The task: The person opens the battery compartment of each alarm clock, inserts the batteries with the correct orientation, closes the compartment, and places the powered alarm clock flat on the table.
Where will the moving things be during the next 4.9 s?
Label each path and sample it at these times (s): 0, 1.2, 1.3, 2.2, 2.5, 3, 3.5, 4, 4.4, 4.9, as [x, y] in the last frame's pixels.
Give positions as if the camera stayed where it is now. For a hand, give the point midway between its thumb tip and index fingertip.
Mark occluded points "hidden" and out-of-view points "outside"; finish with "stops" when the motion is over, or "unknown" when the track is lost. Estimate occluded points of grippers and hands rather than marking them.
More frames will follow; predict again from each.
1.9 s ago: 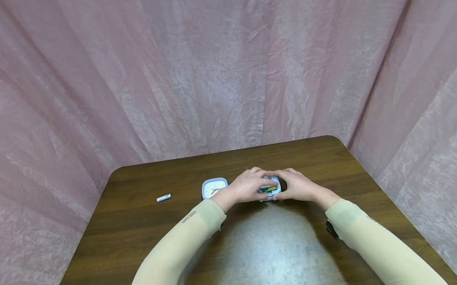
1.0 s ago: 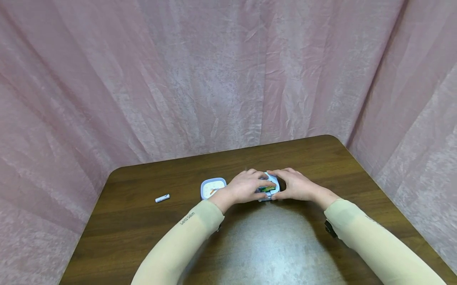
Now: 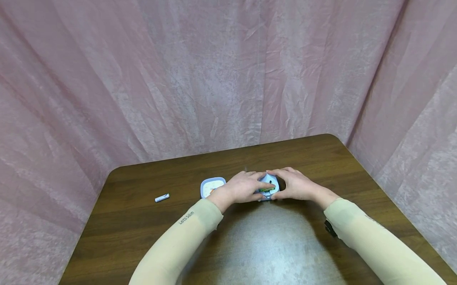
left hand: [267, 192] [261, 187] stops

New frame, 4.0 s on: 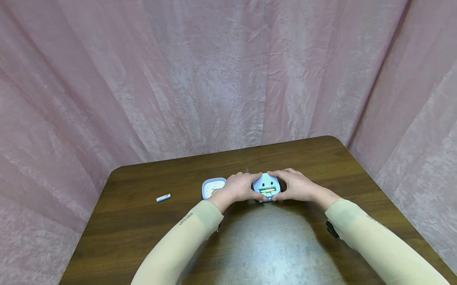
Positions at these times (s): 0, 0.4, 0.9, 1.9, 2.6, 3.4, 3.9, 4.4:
right hand: [268, 185] [267, 184] [269, 182] [295, 178] [301, 187] [299, 187] [299, 188] [296, 182]

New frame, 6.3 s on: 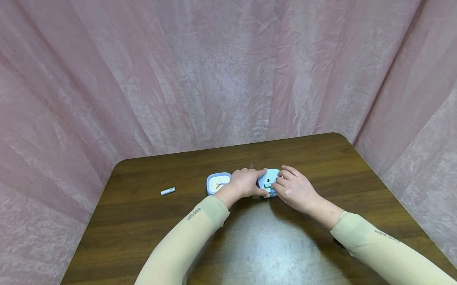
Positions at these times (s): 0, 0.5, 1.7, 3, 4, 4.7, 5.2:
right hand: [274, 187] [273, 187] [272, 189] [279, 178] [272, 180] stops

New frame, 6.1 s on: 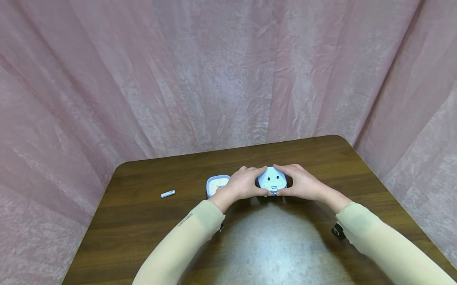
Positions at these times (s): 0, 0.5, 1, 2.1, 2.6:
light blue battery cover: [273, 186] [274, 186] [274, 188] [278, 176] [277, 176]

